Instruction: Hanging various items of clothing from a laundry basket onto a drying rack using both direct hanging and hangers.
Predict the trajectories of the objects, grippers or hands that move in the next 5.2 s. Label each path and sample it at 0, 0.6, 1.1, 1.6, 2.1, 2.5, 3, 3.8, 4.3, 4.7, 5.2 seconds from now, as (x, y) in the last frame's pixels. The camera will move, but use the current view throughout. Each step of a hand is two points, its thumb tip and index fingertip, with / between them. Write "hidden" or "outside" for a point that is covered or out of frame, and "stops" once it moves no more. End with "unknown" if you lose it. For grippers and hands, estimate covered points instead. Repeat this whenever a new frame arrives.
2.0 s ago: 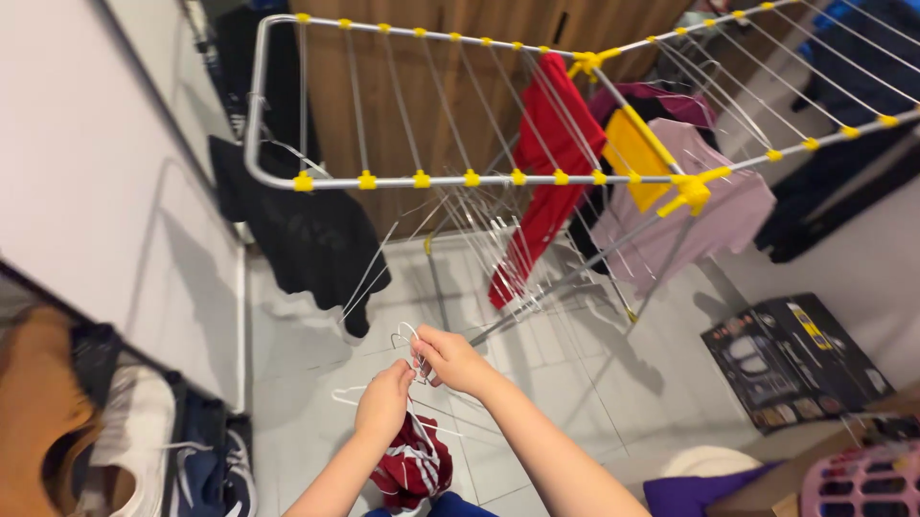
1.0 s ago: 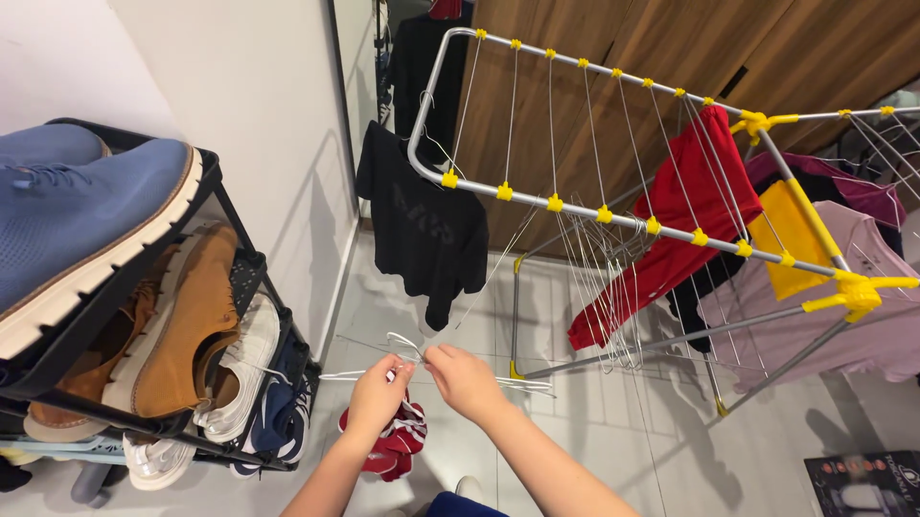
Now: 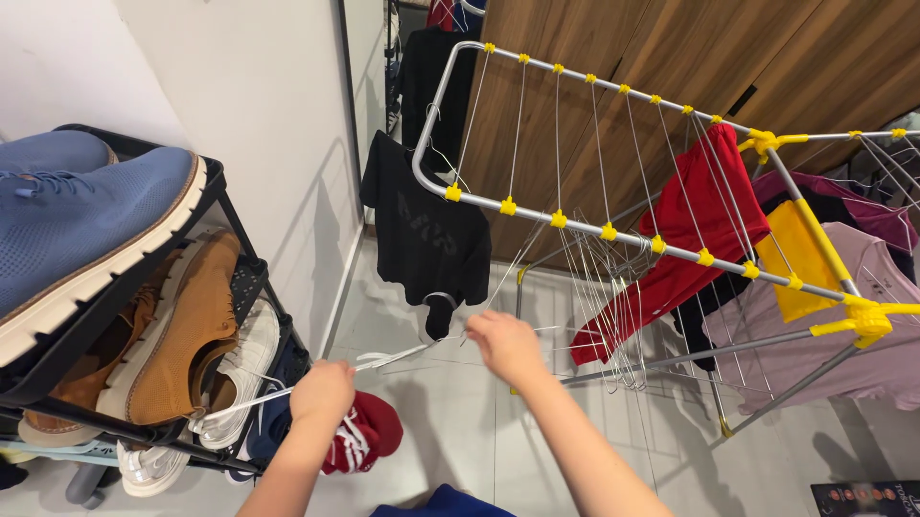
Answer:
maroon jersey with white trim: (361, 434) (387, 437) (441, 425) (363, 412) (281, 428) (327, 357) (410, 356) (337, 357) (352, 281) (389, 251) (421, 230)
white hanger: (352, 371) (406, 387) (431, 357) (393, 332) (400, 335) (401, 315) (408, 237) (379, 281) (395, 198) (408, 193) (429, 183)
thin wire hanger: (489, 342) (545, 277) (541, 271) (532, 267) (532, 267) (532, 267) (532, 267) (532, 267) (532, 267) (532, 267) hidden
black T-shirt on a hanger: (428, 237) (428, 237) (428, 237) (428, 237) (428, 237) (428, 237) (428, 237) (428, 237) (428, 237) (428, 237) (414, 135)
left hand: (353, 370)/(344, 374) (421, 384)/(412, 387) (431, 356)/(424, 358) (385, 358)/(381, 336) (281, 324)/(266, 311) (389, 336)/(397, 320) (380, 441)/(397, 418) (379, 381)/(344, 367) (342, 298)/(324, 277) (348, 221)/(354, 218) (407, 178)/(420, 165)
right hand: (469, 334)/(470, 333) (537, 294)/(541, 298) (524, 260)/(529, 261) (401, 354)/(394, 341) (422, 327)/(411, 338) (391, 333)/(386, 348) (402, 236)/(383, 251) (372, 280)/(360, 277) (364, 219)/(395, 196) (388, 195)/(399, 182) (441, 101)/(434, 96)

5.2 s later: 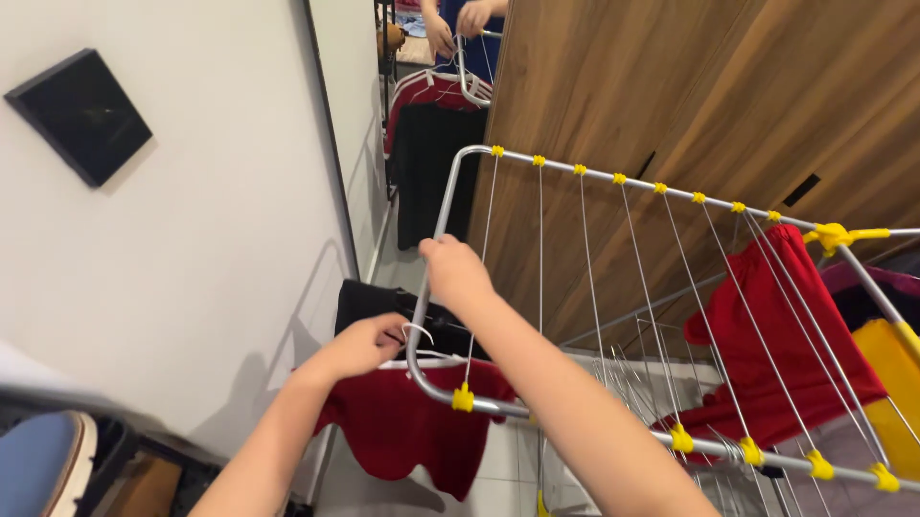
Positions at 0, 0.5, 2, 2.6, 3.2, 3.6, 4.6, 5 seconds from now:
maroon jersey with white trim: (410, 424) (427, 379) hidden hidden hidden hidden (568, 473) (568, 473)
white hanger: (420, 352) (425, 314) hidden hidden hidden hidden hidden hidden
black T-shirt on a hanger: (395, 309) (428, 281) hidden hidden hidden hidden (725, 447) (725, 447)
left hand: (391, 349)/(408, 327) (417, 287)/(419, 289) outside unknown
right hand: (429, 260)/(420, 254) (452, 212)/(442, 206) unknown

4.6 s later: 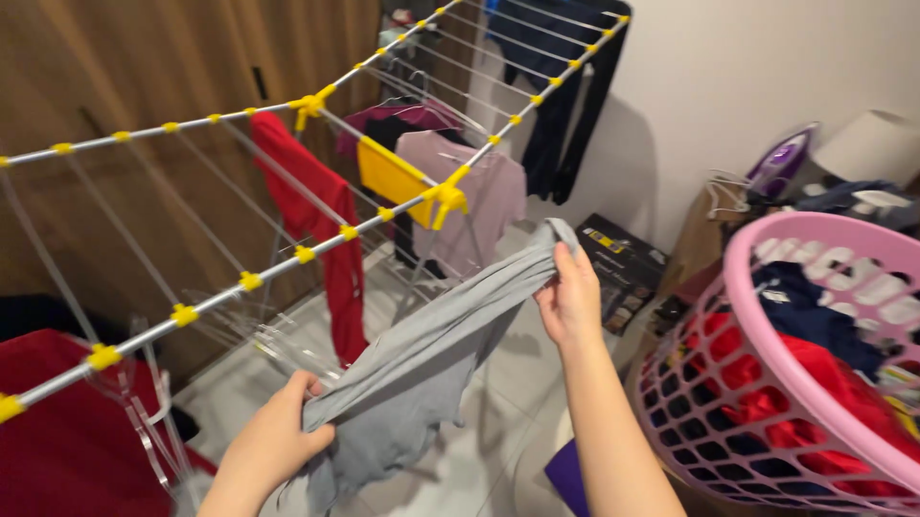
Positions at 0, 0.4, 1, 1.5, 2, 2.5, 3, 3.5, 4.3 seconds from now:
thin wire hanger: (147, 438) (147, 438) (147, 438) (147, 438) (147, 438) (147, 438) (147, 438) (115, 446) (200, 444)
gray garment: (417, 366) (396, 367) (410, 370) (421, 374) (400, 378) (357, 473) outside outside outside
left hand: (331, 430)/(314, 392) (289, 346)/(308, 360) (437, 313)/(399, 239) (376, 300)/(357, 296) (320, 404)/(328, 401) (304, 498)/(308, 490) outside outside outside
right hand: (560, 246)/(552, 233) (517, 269)/(518, 248) (440, 337)/(433, 314) (441, 362)/(422, 334) (474, 322)/(465, 307) (349, 433)/(332, 439) (165, 406)/(170, 387) (158, 389)/(154, 371) (205, 443)/(199, 445)

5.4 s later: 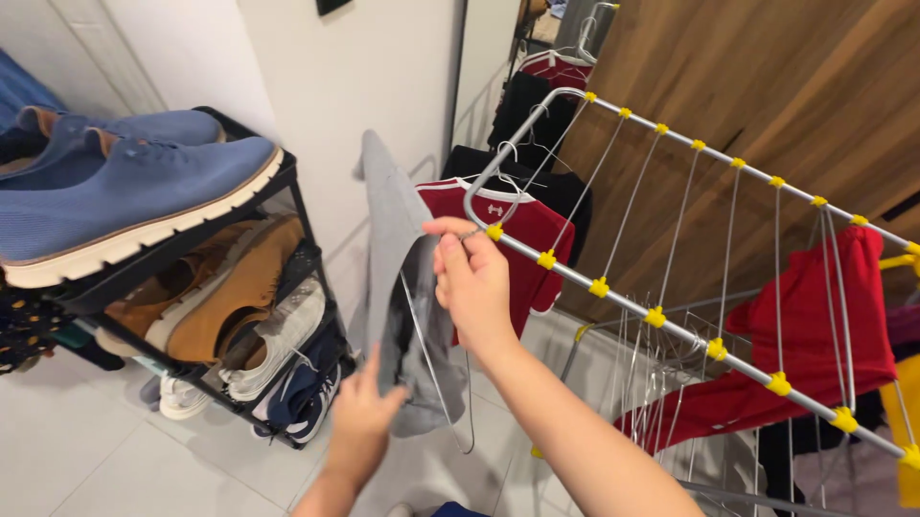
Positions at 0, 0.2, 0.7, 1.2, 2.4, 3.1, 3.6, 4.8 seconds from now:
thin wire hanger: (438, 309) (438, 312) (440, 316) (436, 267) (472, 236) stops
thin wire hanger: (603, 376) (603, 376) (603, 376) (603, 376) (603, 376) (603, 376) (603, 376) (404, 335)
gray garment: (410, 294) (410, 296) (417, 413) (403, 368) (452, 278) stops
left hand: (372, 409)/(400, 383) (424, 452)/(422, 437) (419, 386)/(414, 377) (390, 340)/(385, 308) (422, 314)/(424, 292) (441, 408)/(451, 401) (447, 421)/(460, 417) (385, 387)/(364, 349)
right hand: (445, 240)/(426, 232) (443, 222)/(428, 206) (435, 301)/(420, 290) (446, 245)/(441, 240) (486, 299)/(484, 292) (505, 406)/(503, 402) (520, 421)/(523, 406) (453, 372)/(449, 377)

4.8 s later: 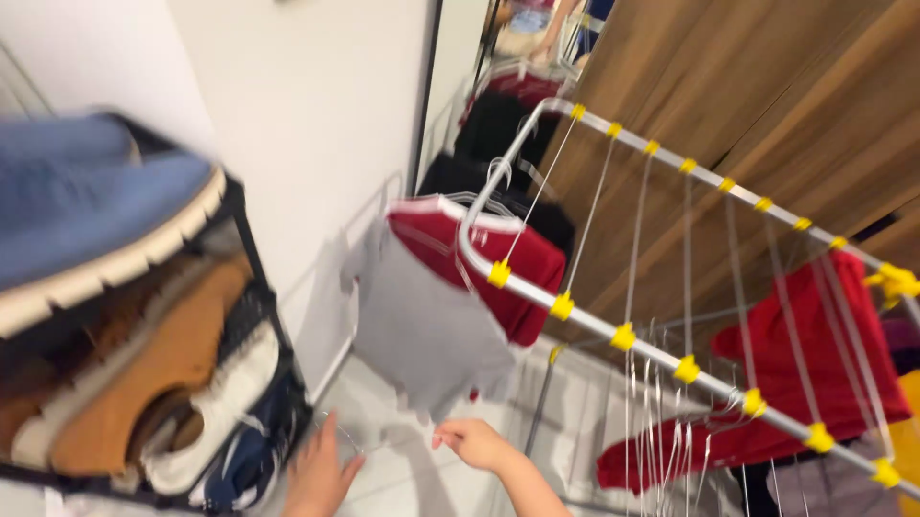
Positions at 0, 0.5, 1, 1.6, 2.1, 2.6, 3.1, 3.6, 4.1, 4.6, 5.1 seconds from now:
thin wire hanger: (395, 435) (434, 367) (442, 331) (383, 308) (399, 301) (458, 421) outside hidden hidden outside outside
gray garment: (424, 323) (424, 323) (424, 323) (426, 302) (439, 303) (440, 308) hidden hidden hidden hidden hidden
left hand: (357, 465)/(328, 419) (372, 338)/(352, 307) (401, 262)/(397, 242) (370, 247)/(373, 254) (400, 249)/(405, 239) (467, 387)/(478, 376) outside unknown
right hand: (441, 443)/(436, 449) (491, 371)/(483, 378) (494, 335)/(489, 342) (506, 302)/(501, 290) (534, 310)/(535, 296) (492, 409)/(497, 400) outside unknown

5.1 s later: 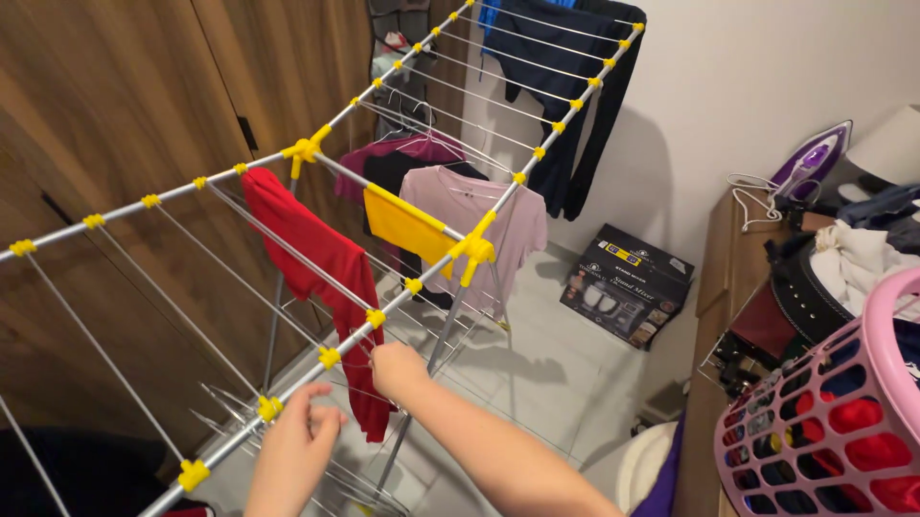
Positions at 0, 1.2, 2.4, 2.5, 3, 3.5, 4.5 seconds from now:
red satin shorts: (848, 438) (848, 438) (848, 438) (848, 438) outside outside hidden
left hand: (334, 413)/(323, 391) (410, 430)/(392, 406) (506, 391)/(470, 336) (581, 385)/(566, 324) outside outside unknown
right hand: (370, 366)/(379, 370) (420, 406)/(419, 415) (494, 366)/(488, 352) (598, 357)/(592, 347) outside unknown

